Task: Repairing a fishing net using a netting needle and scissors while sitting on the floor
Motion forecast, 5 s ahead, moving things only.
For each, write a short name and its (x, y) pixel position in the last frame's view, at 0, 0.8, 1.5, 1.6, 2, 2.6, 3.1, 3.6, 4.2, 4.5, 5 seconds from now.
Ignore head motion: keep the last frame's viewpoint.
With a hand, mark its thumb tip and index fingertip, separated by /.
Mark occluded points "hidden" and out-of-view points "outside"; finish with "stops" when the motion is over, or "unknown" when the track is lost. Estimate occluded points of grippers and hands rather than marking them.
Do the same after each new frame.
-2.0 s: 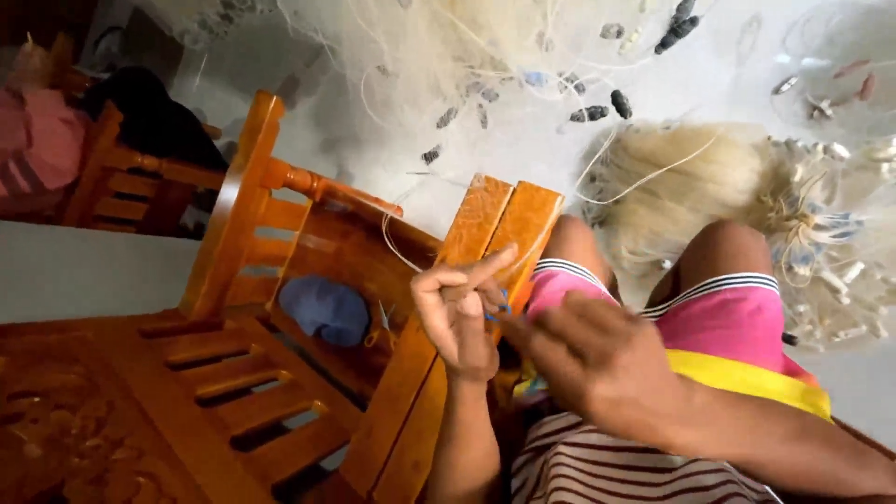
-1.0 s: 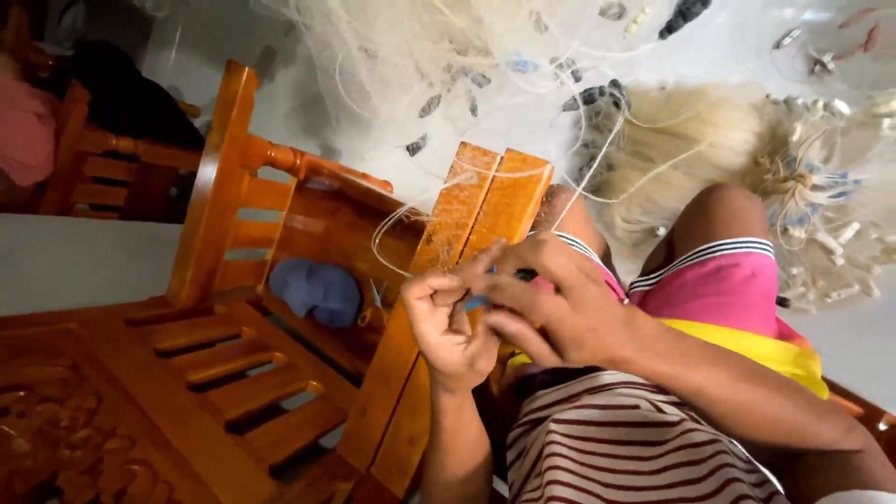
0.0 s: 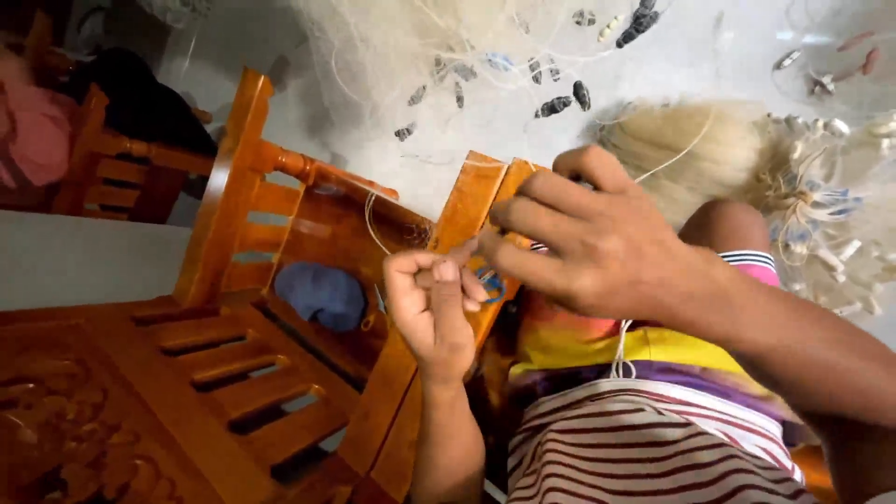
blue netting needle: (494, 381) (461, 260) (455, 237) (452, 236) (452, 240) (539, 406) (513, 336) (488, 267) (489, 271) (493, 272) (477, 267)
translucent white fishing net with dark sinkers: (417, 73) (451, 71) (447, 70) (445, 70) (434, 76) (428, 84) (427, 90) (436, 82) (441, 81) (435, 78) (420, 81)
left hand: (451, 269)/(441, 264) (462, 270)/(466, 261) (481, 282)/(444, 267) (484, 283)/(446, 268) (485, 282)/(448, 270) (478, 293)/(437, 289) (478, 295)/(436, 295) (495, 301)/(447, 297) (494, 301)/(447, 293) (496, 303)/(448, 292) (478, 303)/(434, 295)
right hand: (501, 238)/(497, 234) (463, 293)/(431, 334) (457, 246)/(446, 223) (449, 239)/(442, 220) (425, 228)/(436, 214) (524, 381)/(492, 353) (529, 344)/(498, 314) (513, 265)/(503, 249) (503, 254)/(513, 254) (502, 258)/(507, 261) (491, 382)/(479, 363)

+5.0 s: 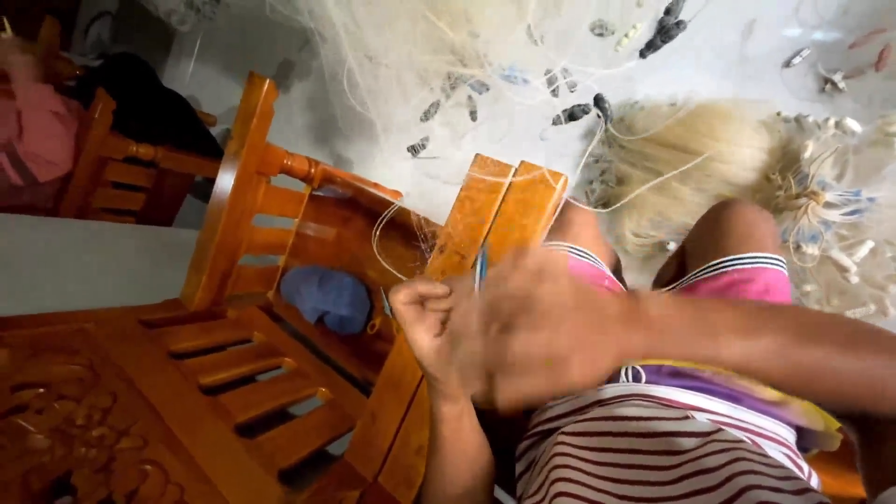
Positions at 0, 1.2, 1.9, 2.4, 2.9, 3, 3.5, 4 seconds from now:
blue netting needle: (482, 269) (573, 239) (567, 249) (499, 267) (463, 271) (471, 265) (470, 395) (548, 393)
translucent white fishing net with dark sinkers: (424, 84) (424, 89) (447, 85) (442, 89) (428, 83) (426, 83) (432, 89) (443, 94)
left hand: (482, 305)/(439, 297) (484, 296)/(434, 298) (492, 324)/(443, 278) (489, 311)/(456, 290) (489, 312)/(459, 289) (488, 312)/(460, 281) (478, 307)/(459, 294) (493, 297)/(457, 301)
right hand: (495, 384)/(483, 365) (498, 250)/(494, 216) (521, 259)/(531, 258) (505, 252)/(491, 225) (468, 260)/(463, 248) (464, 285)/(447, 276) (491, 454)/(469, 458) (617, 462)/(591, 457)

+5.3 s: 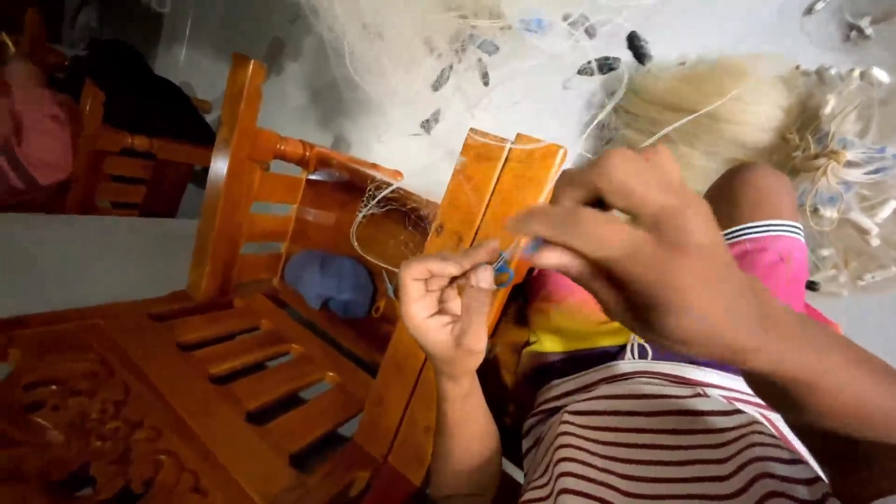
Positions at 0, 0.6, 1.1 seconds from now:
blue netting needle: (535, 248) (555, 378) (560, 377)
left hand: (485, 278)/(451, 273) (494, 286)/(451, 287) (505, 293)/(464, 295)
right hand: (543, 269)/(521, 227) (530, 351)/(502, 310) (542, 350)/(512, 316)

